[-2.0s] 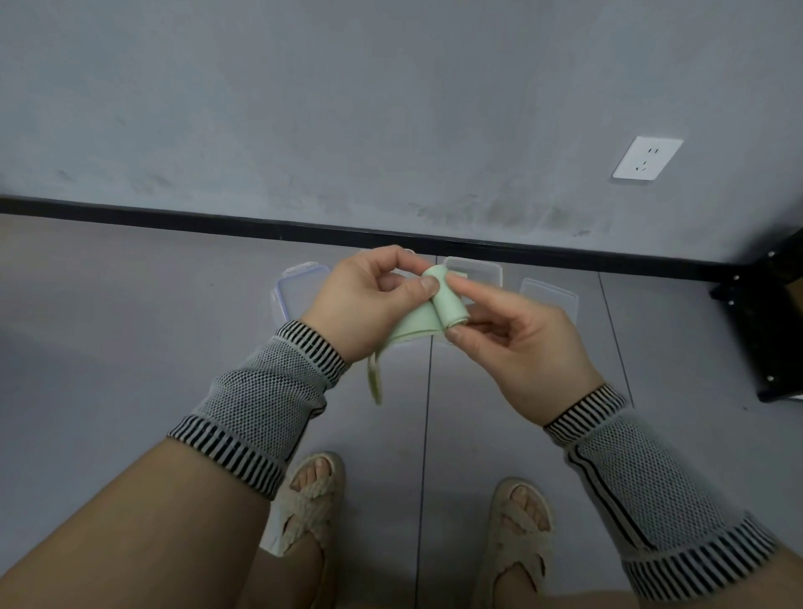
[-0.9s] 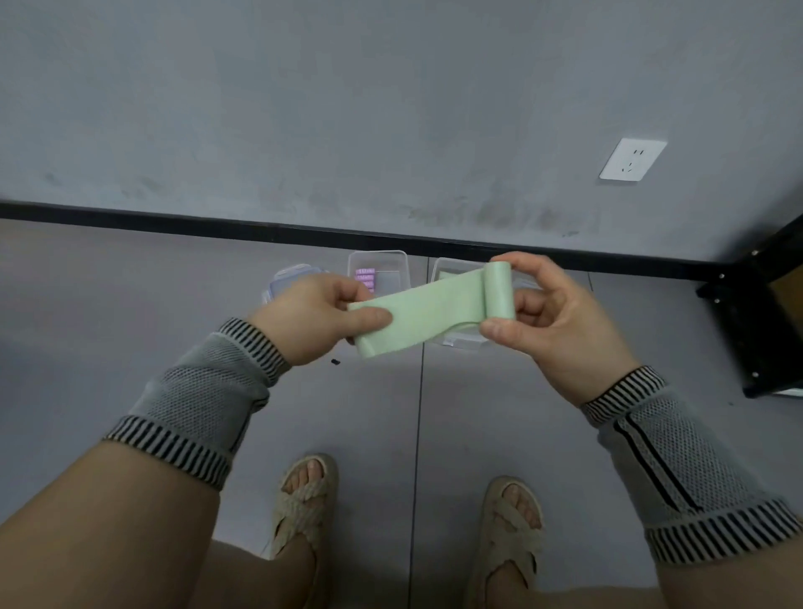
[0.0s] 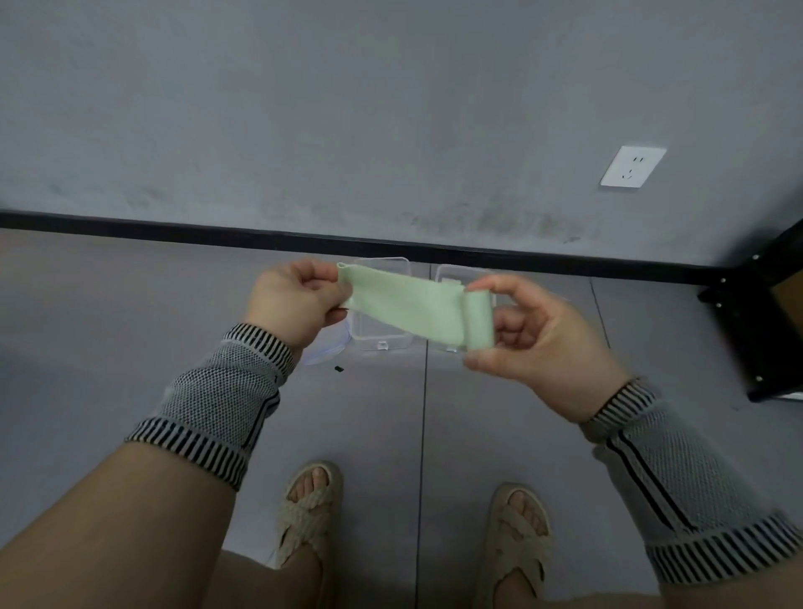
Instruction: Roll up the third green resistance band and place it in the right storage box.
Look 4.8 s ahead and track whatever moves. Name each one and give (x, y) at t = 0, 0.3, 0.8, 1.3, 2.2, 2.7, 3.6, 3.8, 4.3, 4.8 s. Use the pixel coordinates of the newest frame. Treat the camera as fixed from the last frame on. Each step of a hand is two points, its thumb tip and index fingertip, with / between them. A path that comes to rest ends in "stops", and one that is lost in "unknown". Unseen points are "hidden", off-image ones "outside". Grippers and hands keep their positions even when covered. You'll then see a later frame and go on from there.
green resistance band: (424, 308) (451, 289) (441, 295) (441, 289) (446, 336) (438, 332) (440, 327) stops
left hand: (348, 283)/(346, 279) (376, 295)/(374, 286) (365, 280)/(363, 273) (363, 284)/(361, 278) (444, 312)/(429, 331) (451, 317)/(434, 323) (444, 300)/(459, 280) (451, 306)/(462, 289) (455, 289)/(458, 284) (454, 295)/(454, 288)
right hand: (464, 360)/(467, 292) (493, 308)/(513, 262) (478, 328)/(493, 275) (478, 318)/(500, 267) (478, 357)/(459, 287) (444, 350)/(447, 285) (460, 319)/(450, 288) (455, 323)/(450, 296) (460, 302)/(446, 286) (459, 309)/(449, 306)

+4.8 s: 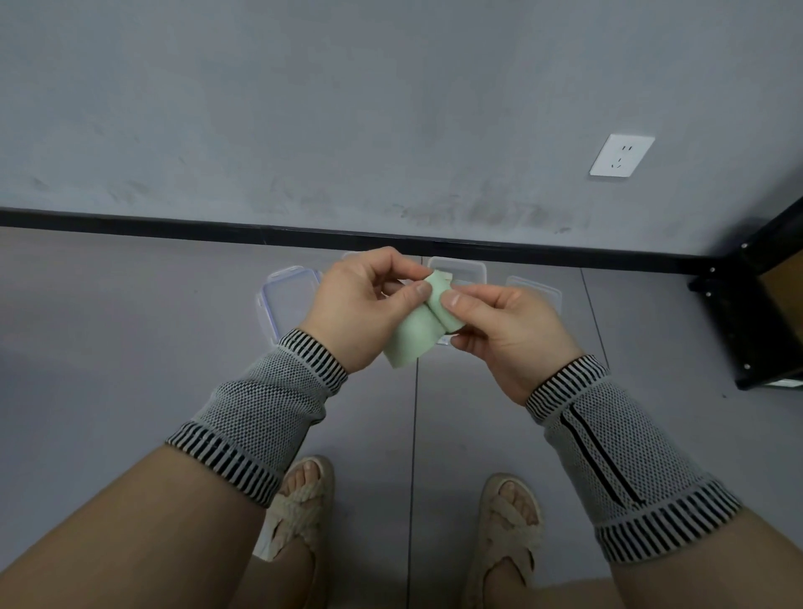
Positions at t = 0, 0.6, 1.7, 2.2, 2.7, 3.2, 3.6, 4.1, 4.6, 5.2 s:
green resistance band: (427, 316) (447, 302) (429, 308) (435, 303) (436, 302) (436, 296) (433, 296) (442, 294) (446, 293) (430, 286)
left hand: (433, 283)/(433, 277) (430, 289)/(447, 266) (427, 279)/(443, 263) (429, 294)/(447, 266) (428, 282)/(445, 259) (434, 290)/(439, 242) (412, 286)/(408, 258) (424, 289)/(419, 246) (430, 285)/(436, 265) (412, 274)/(419, 266)
right hand: (440, 298)/(430, 295) (474, 270)/(463, 279) (449, 289)/(436, 275) (457, 286)/(441, 287) (431, 292)/(445, 278) (433, 302)/(430, 281) (449, 296)/(435, 286) (455, 293)/(453, 288) (433, 298)/(459, 284) (449, 284)/(447, 273)

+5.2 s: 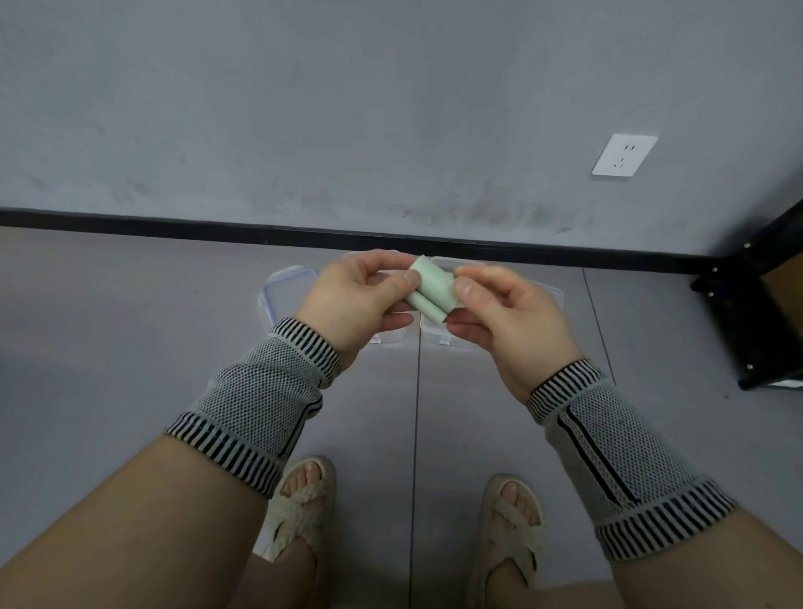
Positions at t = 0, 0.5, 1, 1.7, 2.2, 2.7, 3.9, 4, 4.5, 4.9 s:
green resistance band: (433, 288) (450, 283) (442, 284) (444, 273) (441, 300) (442, 297) stops
left hand: (416, 275)/(423, 267) (432, 285)/(435, 264) (424, 280)/(426, 270) (434, 275)/(434, 268) (434, 296)/(431, 292) (426, 300)/(425, 280) stops
right hand: (453, 285)/(451, 274) (457, 290)/(460, 271) (455, 295)/(458, 274) (456, 276)/(460, 268) (447, 299)/(452, 297) stops

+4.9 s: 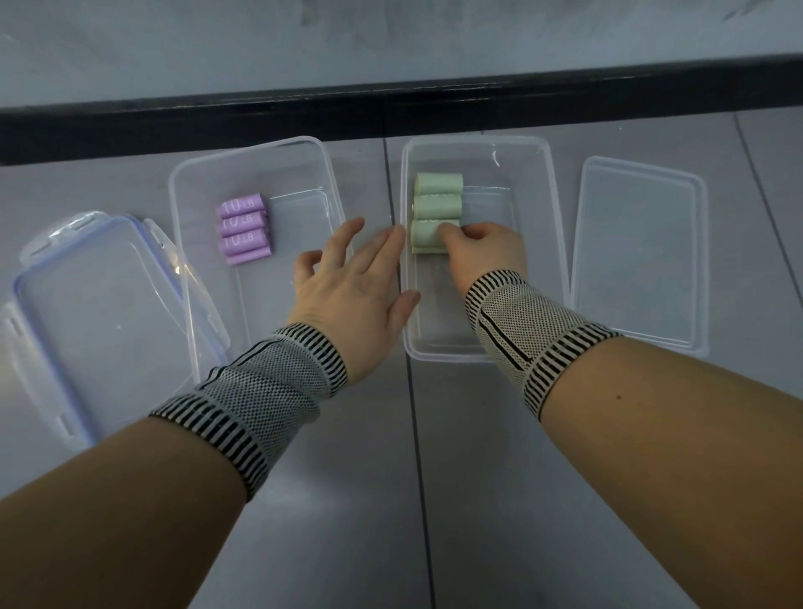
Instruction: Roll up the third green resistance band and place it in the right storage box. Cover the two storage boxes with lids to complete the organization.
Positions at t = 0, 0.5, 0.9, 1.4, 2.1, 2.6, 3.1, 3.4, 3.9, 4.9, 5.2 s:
clear plastic lid: (641, 255) (641, 255) (641, 255) (648, 254) (682, 115) (487, 174) (477, 236) (476, 246) stops
left hand: (418, 288)/(397, 218) (497, 284)/(475, 204) (665, 323)/(680, 248) (635, 335)/(660, 277) (662, 173)/(651, 36) (428, 233)/(389, 148) (408, 299)/(393, 244) (408, 291)/(395, 240) (410, 284)/(394, 220) (451, 252)/(416, 178) (445, 306)/(423, 221)
right hand: (447, 223)/(451, 239) (553, 219)/(557, 192) (719, 292)/(732, 282) (711, 313)/(704, 300) (747, 169)/(737, 134) (575, 201)/(583, 181) (562, 254)/(568, 227) (557, 258)/(564, 234) (559, 259)/(566, 218) (513, 220)/(547, 162) (511, 296)/(544, 224)

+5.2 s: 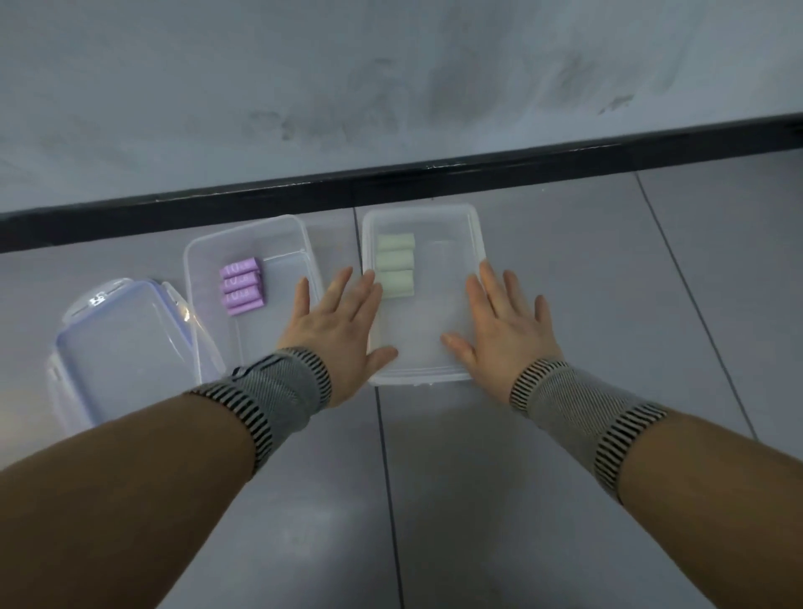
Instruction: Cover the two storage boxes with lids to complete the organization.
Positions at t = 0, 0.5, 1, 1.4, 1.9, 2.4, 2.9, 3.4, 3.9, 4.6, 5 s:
clear storage box with green bands: (427, 296) (425, 263) (420, 248) (431, 242) stops
clear storage box with purple bands: (255, 296) (255, 296) (255, 296) (255, 296) (255, 296) (255, 296) (255, 296) (255, 296) (255, 296) (255, 296) (235, 366)
clear plastic lid: (427, 293) (425, 258) (420, 243) (431, 235) stops
blue-rimmed clear lid: (128, 353) (128, 353) (128, 353) (128, 353) (128, 353) (129, 377) (131, 375) (12, 325) (175, 276) (264, 316) (233, 358)
left hand: (394, 339)/(376, 275) (400, 308)/(377, 249) (397, 291)/(374, 232) (386, 288)/(364, 233) (161, 400)/(129, 347) (75, 478)/(61, 433) (78, 479)/(69, 433) (13, 451)/outside (120, 379)/(99, 351) (199, 387)/(181, 367) (168, 439)/(157, 417)
right hand: (447, 329)/(471, 272) (451, 292)/(469, 240) (446, 275)/(463, 224) (432, 279)/(451, 220) (207, 348)/(210, 281) (108, 473)/(110, 409) (115, 483)/(117, 413) (47, 386)/(51, 360) (255, 327)/(240, 324) (338, 347)/(357, 328) (308, 385)/(312, 390)

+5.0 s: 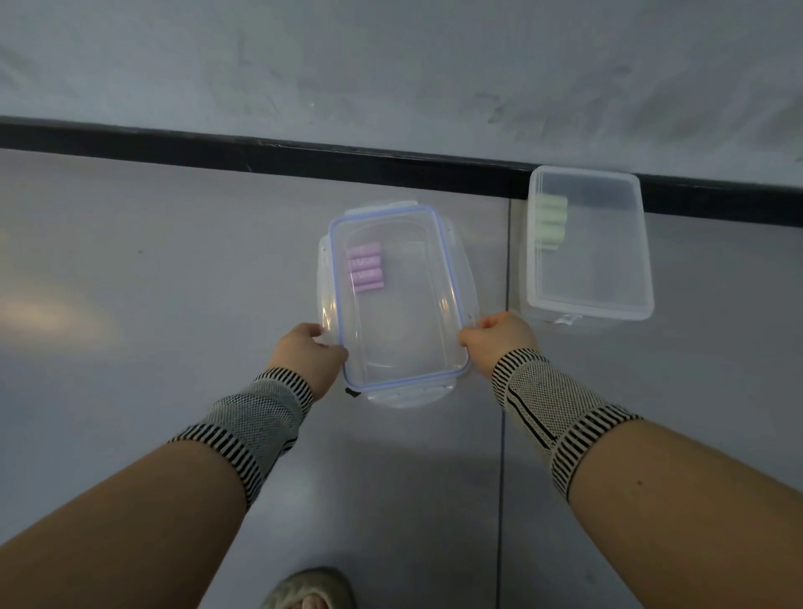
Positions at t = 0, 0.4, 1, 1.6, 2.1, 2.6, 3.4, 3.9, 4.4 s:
clear storage box with purple bands: (399, 305) (395, 305) (393, 304) (393, 304) (393, 303) (395, 304) (390, 302) (393, 305) (424, 278)
blue-rimmed clear lid: (398, 299) (397, 301) (396, 302) (395, 299) (394, 300) (401, 305) (398, 299) (395, 299) (423, 272)
left hand: (339, 349)/(324, 330) (338, 337)/(320, 325) (364, 323)/(337, 276) (385, 320)/(365, 264) (408, 329)/(378, 275) (367, 286)/(324, 250) (365, 288)/(334, 247) (398, 389)/(374, 315) (416, 349)/(422, 291)
right hand: (466, 337)/(467, 343) (458, 329)/(465, 341) (459, 323)/(483, 297) (456, 315)/(468, 285) (447, 299)/(443, 304) (390, 235)/(394, 200) (388, 261)/(387, 216) (428, 400)/(426, 338) (459, 350)/(458, 288)

